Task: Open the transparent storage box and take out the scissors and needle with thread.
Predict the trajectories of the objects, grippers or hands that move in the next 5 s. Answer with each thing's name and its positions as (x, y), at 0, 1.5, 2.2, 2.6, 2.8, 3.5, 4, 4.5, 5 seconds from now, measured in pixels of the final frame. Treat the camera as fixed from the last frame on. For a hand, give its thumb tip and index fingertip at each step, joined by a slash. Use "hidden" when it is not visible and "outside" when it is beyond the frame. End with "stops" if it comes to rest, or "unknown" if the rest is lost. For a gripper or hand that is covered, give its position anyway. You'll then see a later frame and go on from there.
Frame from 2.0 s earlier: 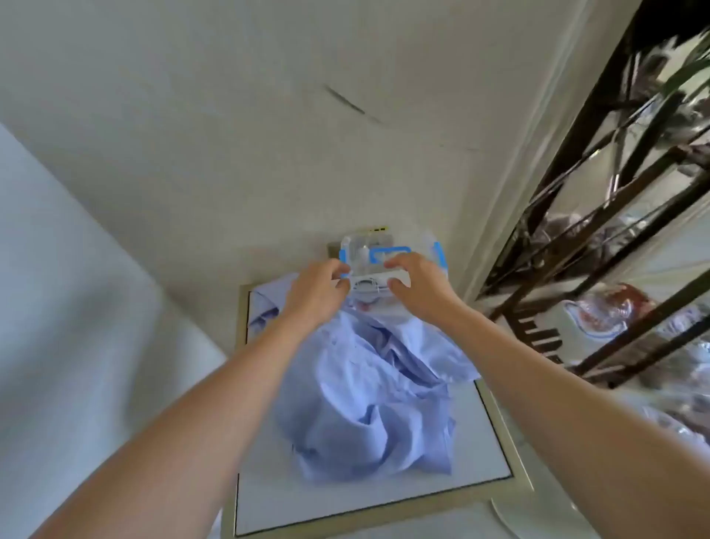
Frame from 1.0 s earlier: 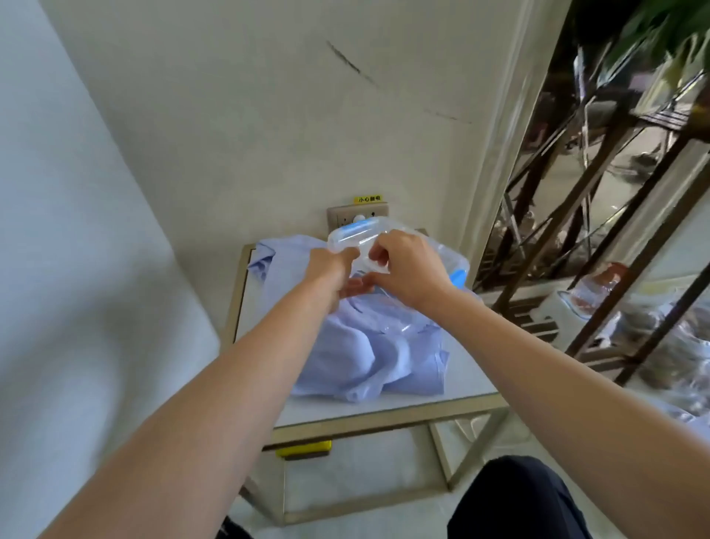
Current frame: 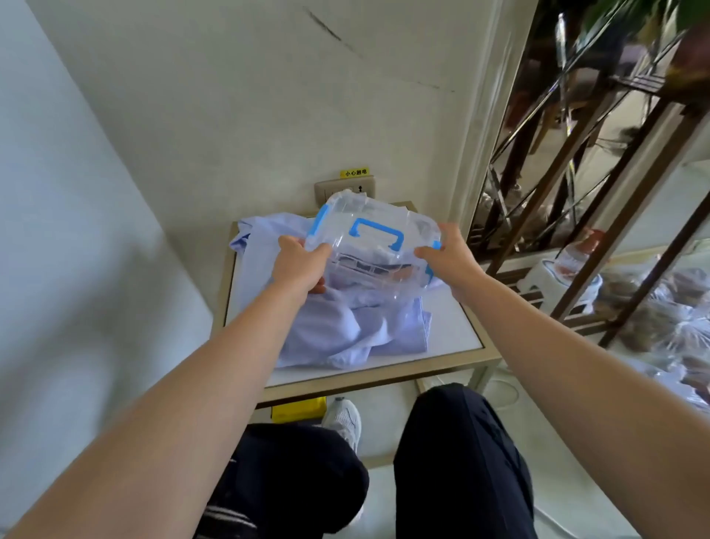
clear plastic storage box with blue latches: (372, 258) (369, 278) (372, 280) (376, 268) (402, 215) (419, 196) (420, 191) (420, 196) (416, 197)
clear plastic lid with blue handle: (375, 233) (360, 235) (364, 185) (306, 187) (292, 174) (357, 216) (357, 194) (351, 190) (351, 190)
black scissors: (366, 267) (372, 295) (372, 295) (374, 293) (383, 234) (413, 204) (417, 201) (405, 202) (397, 203)
small spool of white thread: hidden hidden (387, 272) (400, 241) (406, 226) (423, 215) (433, 210) (414, 228) (394, 247)
left hand: (325, 245)/(308, 244) (311, 227)/(330, 251) (329, 212)/(321, 208) (276, 227)/(272, 218) (267, 224)/(265, 209) (316, 232)/(309, 221) (381, 198)/(375, 208) (389, 218)/(382, 216) (382, 216)/(375, 215)
right hand: (415, 250)/(437, 224) (401, 283)/(397, 260) (424, 184)/(393, 203) (423, 278)/(426, 278) (439, 224)/(438, 226) (403, 232)/(398, 213) (416, 241)/(398, 227) (430, 237)/(424, 219) (400, 231)/(406, 226)

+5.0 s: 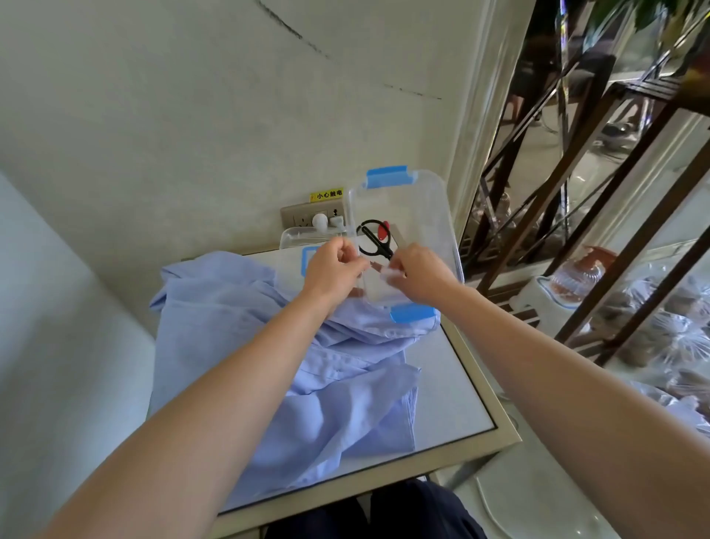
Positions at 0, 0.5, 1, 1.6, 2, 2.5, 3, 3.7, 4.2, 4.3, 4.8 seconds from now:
clear plastic storage box with blue latches: (404, 236) (302, 223) (380, 235) (386, 242) (365, 235) (406, 220) (409, 219) (395, 228) stops
black scissors: (380, 243) (293, 245) (358, 242) (378, 242) (392, 229) (415, 223) (405, 225) (340, 235) (306, 266) stops
small spool of white thread: (379, 295) (356, 319) (362, 319) (369, 319) (374, 319) (374, 319) (374, 319) (374, 319) (359, 294) (356, 289) (337, 302)
left hand: (363, 259)/(354, 260) (288, 248)/(280, 258) (348, 264)/(333, 268) (350, 271)/(336, 272) (344, 254)/(339, 257) (360, 242)/(359, 241) (348, 285)/(348, 285) (316, 288)/(323, 291) (305, 303)/(312, 302) (306, 303)/(313, 301) (323, 286)/(339, 300)
right hand: (385, 272)/(392, 264) (357, 317)/(370, 323) (375, 270)/(375, 280) (389, 274)/(374, 280) (401, 265)/(388, 264) (411, 254)/(412, 244) (396, 248)/(401, 237) (365, 253)/(345, 255) (343, 280)/(330, 266) (351, 294)/(348, 283) (340, 299)/(339, 289)

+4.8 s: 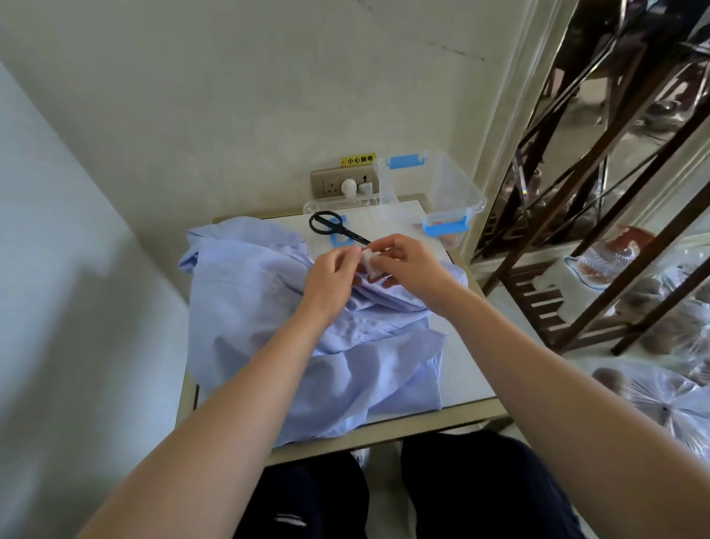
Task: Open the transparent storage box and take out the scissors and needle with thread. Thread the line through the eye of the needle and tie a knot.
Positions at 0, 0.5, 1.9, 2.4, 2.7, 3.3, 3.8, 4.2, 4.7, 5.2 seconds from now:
small spool of white thread: (371, 262) (354, 275) (355, 261) (362, 275) (367, 286) (379, 311) stops
thin sewing needle: hidden hidden (412, 246) (400, 257) (392, 264) (378, 277) (370, 250) (383, 250) (367, 254) (363, 258)
left hand: (357, 246)/(372, 261) (348, 261)/(348, 264) (350, 259)/(352, 256) (347, 266)/(348, 260) (360, 263)/(364, 250) (362, 278)/(363, 278) (368, 273)/(369, 269) (385, 273)/(387, 273) (365, 261)/(364, 266) (363, 265)/(365, 269)
right hand: (373, 260)/(371, 251) (361, 277)/(370, 276) (378, 263)/(376, 269) (414, 247)/(416, 253) (401, 277)/(404, 285) (389, 280)/(392, 287) (393, 273)/(397, 281) (392, 260)/(393, 263) (383, 275)/(381, 275) (371, 273)/(372, 276)

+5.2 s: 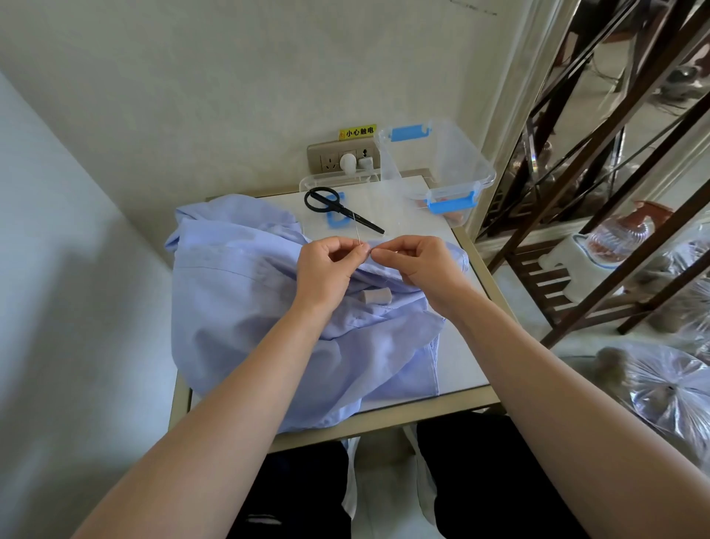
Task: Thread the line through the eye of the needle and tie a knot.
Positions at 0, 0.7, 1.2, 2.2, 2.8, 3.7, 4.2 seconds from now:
thin sewing needle: (364, 238) (378, 248) (369, 246) (370, 239) (362, 244) (377, 260) (373, 258)
left hand: (364, 245)/(367, 249) (374, 265)/(374, 267) (367, 258)/(367, 260) (368, 247)/(371, 253) (360, 257)/(365, 261) (372, 267)/(374, 266) (370, 270)/(370, 269)
right hand: (373, 254)/(374, 256) (386, 226)/(386, 233) (383, 239)/(383, 243) (381, 252)/(383, 258) (378, 252)/(383, 259) (379, 253)/(379, 254) (383, 255)/(386, 258)

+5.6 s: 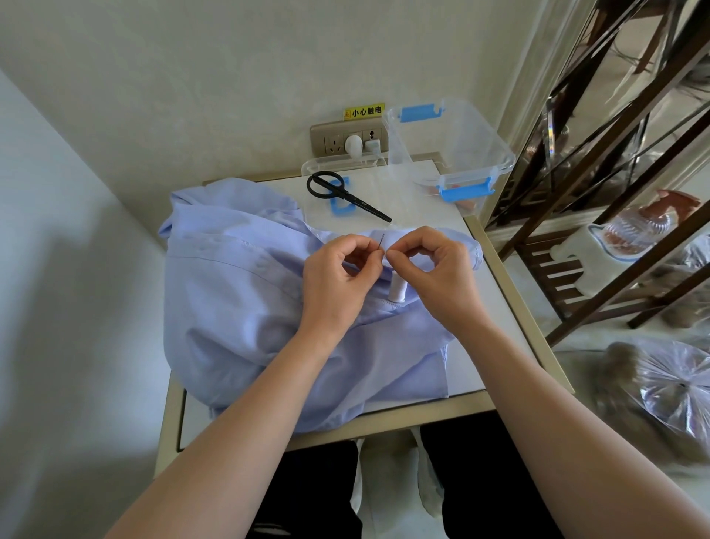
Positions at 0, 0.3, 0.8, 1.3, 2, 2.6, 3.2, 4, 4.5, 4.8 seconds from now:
right hand: (389, 255)/(392, 255) (399, 245)/(401, 246) (399, 245)/(403, 245) (399, 246)/(405, 250) (398, 246)/(404, 250) (400, 246)/(407, 251) (398, 245)/(405, 251) stops

